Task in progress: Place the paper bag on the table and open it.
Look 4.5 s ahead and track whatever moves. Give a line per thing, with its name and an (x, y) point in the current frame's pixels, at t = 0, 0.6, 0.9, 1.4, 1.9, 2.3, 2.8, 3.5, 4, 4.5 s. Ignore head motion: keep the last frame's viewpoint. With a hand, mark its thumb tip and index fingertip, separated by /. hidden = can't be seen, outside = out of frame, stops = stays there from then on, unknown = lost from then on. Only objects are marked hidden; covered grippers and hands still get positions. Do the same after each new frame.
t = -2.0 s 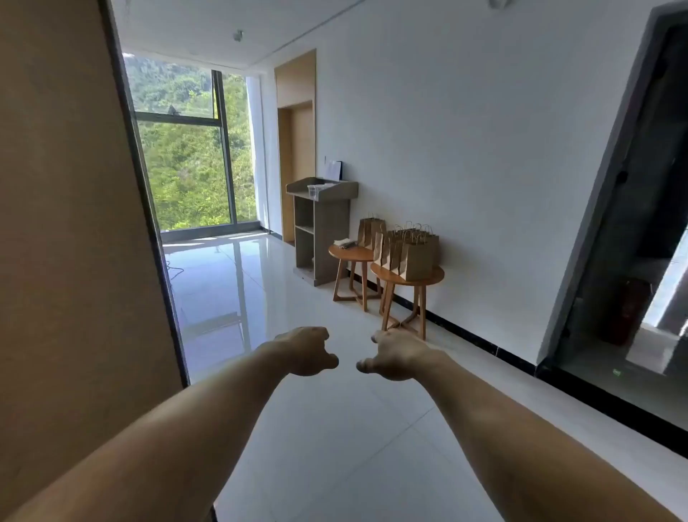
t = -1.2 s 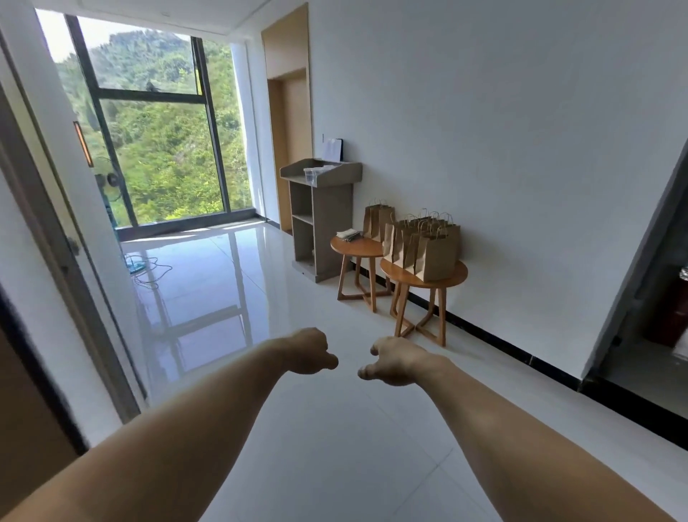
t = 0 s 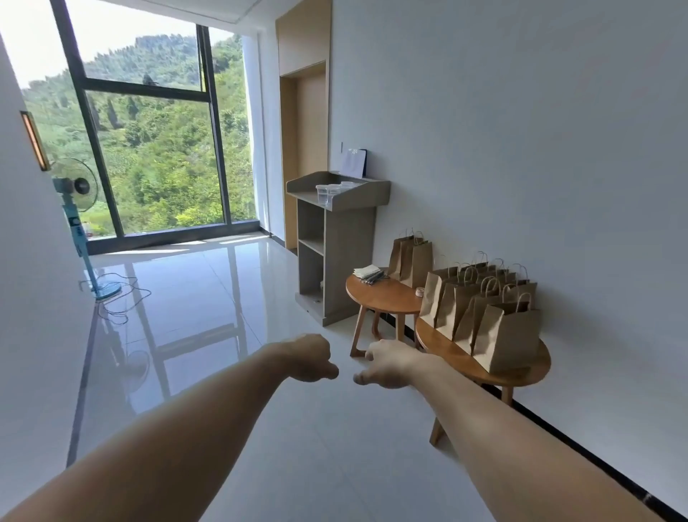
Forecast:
brown paper bag with handles: (418, 263) (418, 263) (418, 263) (418, 263) (418, 263) (418, 263) (418, 263) (416, 255) (396, 255) (393, 256)
left hand: (335, 368)/(320, 364) (329, 280)/(320, 278) (320, 250)/(315, 251) (334, 233)/(328, 236) (346, 222)/(340, 223) (360, 217)/(361, 218) (396, 228)/(396, 231) (412, 243)/(409, 244) (403, 249)/(397, 251) (391, 256)/(388, 259)
right hand: (351, 376)/(367, 361) (340, 285)/(349, 282) (331, 255)/(341, 256) (341, 236)/(348, 238) (352, 223)/(359, 225) (363, 218)/(370, 220) (401, 231)/(406, 237) (419, 251)/(417, 251) (404, 251)/(402, 250) (400, 258)/(399, 261)

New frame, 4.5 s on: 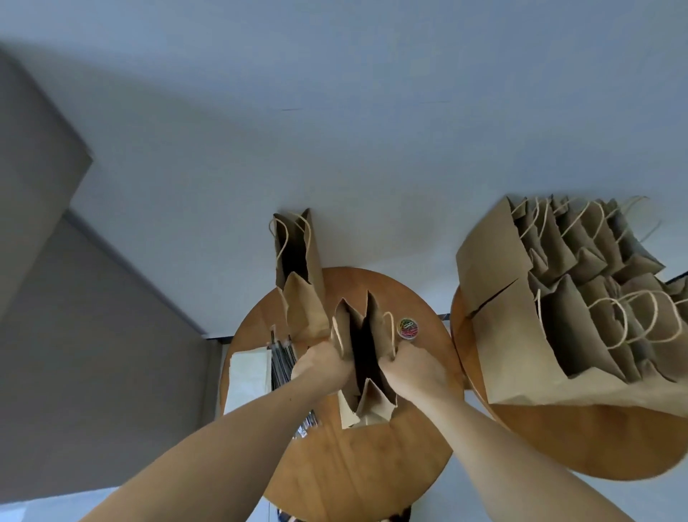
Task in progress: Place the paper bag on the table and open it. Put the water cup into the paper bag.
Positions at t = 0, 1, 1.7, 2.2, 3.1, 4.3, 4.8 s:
brown paper bag with handles: (365, 368) (380, 389) stops
clear lidded plastic water cup: outside outside outside outside outside outside (353, 226)
left hand: (342, 358)/(338, 370) (361, 390)/(346, 334) (165, 236)/(121, 174) outside outside outside (289, 221)/(271, 171)
right hand: (387, 352)/(394, 366) (398, 377)/(400, 339) (248, 239)/(240, 187) outside outside outside (327, 223)/(331, 151)

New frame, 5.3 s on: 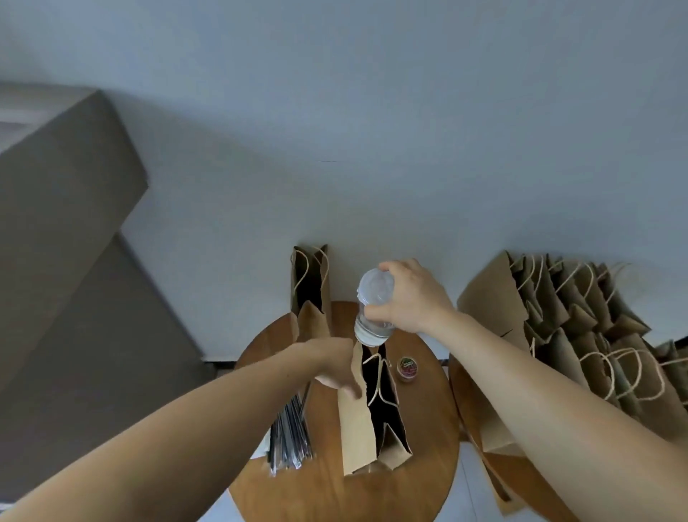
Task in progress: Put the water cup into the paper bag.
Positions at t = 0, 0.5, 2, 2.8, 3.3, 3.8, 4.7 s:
brown paper bag with handles: (372, 414) (364, 418) (379, 409) (375, 404) (379, 395) (372, 407) (380, 401)
clear lidded plastic water cup: (375, 308) (365, 324) (383, 399) (358, 410) (381, 399) stops
left hand: (362, 397)/(345, 366) (354, 390)/(352, 401) (339, 409)/(341, 417) (339, 419)/(348, 419) (348, 400)/(345, 416) (344, 399)/(342, 412) (353, 398)/(343, 362)
right hand: (365, 311)/(378, 266) (368, 346)/(377, 295) (375, 428)/(368, 373) (356, 437)/(348, 397) (382, 409)/(383, 406) (416, 370)/(426, 383) (387, 314)/(393, 295)

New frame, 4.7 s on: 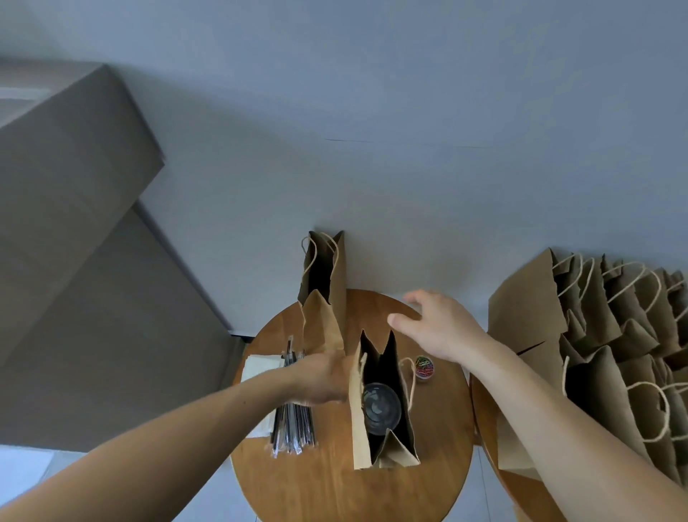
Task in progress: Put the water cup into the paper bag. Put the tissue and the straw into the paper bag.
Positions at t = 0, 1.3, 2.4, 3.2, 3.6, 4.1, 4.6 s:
white paper tissue: hidden (250, 387) (250, 388) (246, 383) (254, 369) (248, 375) (255, 369)
wrapped black straw: hidden hidden hidden hidden hidden (295, 387) (289, 364)
left hand: (349, 397)/(345, 357) (238, 381)/(238, 375) (238, 378)/(233, 373) (242, 373)/(238, 369) (257, 377)/(260, 374) (246, 365)/(250, 363) (253, 359)/(260, 357)
right hand: (389, 314)/(401, 293) (275, 371)/(276, 380) (274, 362)/(282, 367) (265, 368)/(266, 367) (278, 353)/(278, 346) (288, 400)/(301, 401) (292, 382)/(291, 386)

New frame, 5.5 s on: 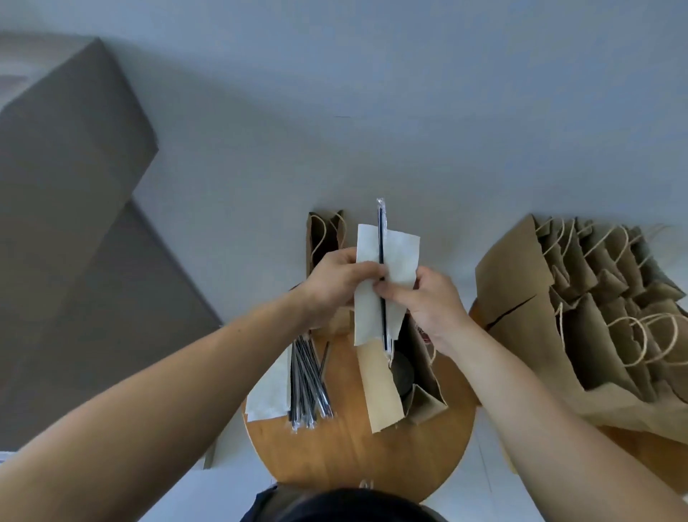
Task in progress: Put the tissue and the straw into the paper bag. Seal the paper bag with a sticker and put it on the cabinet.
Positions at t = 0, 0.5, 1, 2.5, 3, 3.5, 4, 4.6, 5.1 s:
brown paper bag with handles: (400, 382) (399, 372) (408, 362) (408, 370) (409, 373) (406, 364) (402, 362) (407, 353) (416, 373)
white paper tissue: (385, 282) (474, 250) (412, 312) (458, 352) (458, 352) (458, 352) (458, 352) (458, 352) hidden
wrapped black straw: (383, 280) (463, 244) (405, 313) (447, 352) (447, 352) (447, 352) (447, 352) (447, 352) hidden
left hand: (381, 271)/(388, 266) (389, 351)/(378, 323) (360, 348)/(366, 365) (396, 354)/(381, 339) (398, 351)/(401, 366) (378, 432)/(371, 364) (389, 387)/(378, 401) (423, 387)/(410, 367) (397, 360)/(400, 365)
right hand: (373, 284)/(379, 273) (441, 249)/(451, 264) (401, 328)/(404, 325) (443, 313)/(452, 316) (430, 363)/(436, 377) (420, 432)/(430, 382) (392, 417)/(417, 404) (385, 417)/(404, 383) (441, 366)/(443, 313)

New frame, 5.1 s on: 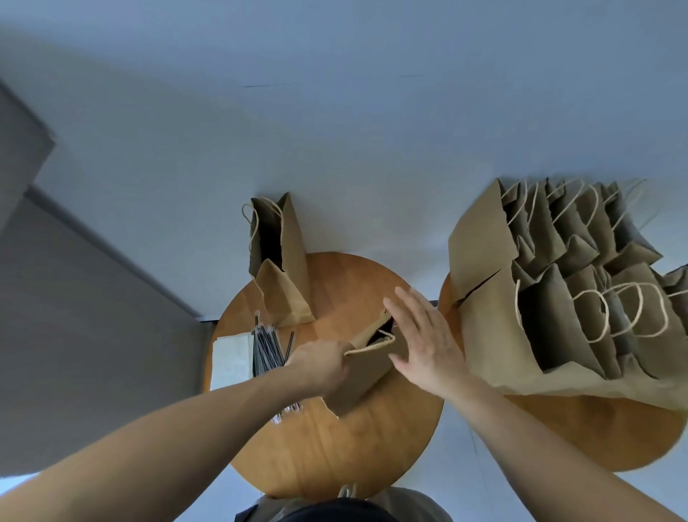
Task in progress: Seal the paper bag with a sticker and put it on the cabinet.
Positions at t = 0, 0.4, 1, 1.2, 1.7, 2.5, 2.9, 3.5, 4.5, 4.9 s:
brown paper bag with handles: (363, 368) (368, 367) (370, 352) (373, 348) (375, 339) (374, 342) (374, 346) (360, 358) (366, 363) (364, 362)
small paper clip: hidden hidden hidden hidden hidden (385, 314) (391, 281) (366, 328) stops
left hand: (343, 356)/(350, 359) (351, 355)/(336, 362) (351, 327)/(337, 337) (351, 329)/(338, 339) (350, 327)/(345, 339) (350, 327)/(345, 337) (352, 329)/(338, 342) (350, 327)/(342, 334) (363, 339)/(359, 332) (362, 329)/(360, 329)
right hand: (392, 357)/(390, 302) (385, 343)/(389, 342) (408, 306)/(409, 314) (398, 311)/(396, 314) (393, 314)/(392, 316) (389, 310)/(389, 313) (392, 283)/(387, 279) (371, 329)/(369, 328) (371, 322)/(367, 317) (369, 323)/(365, 321)

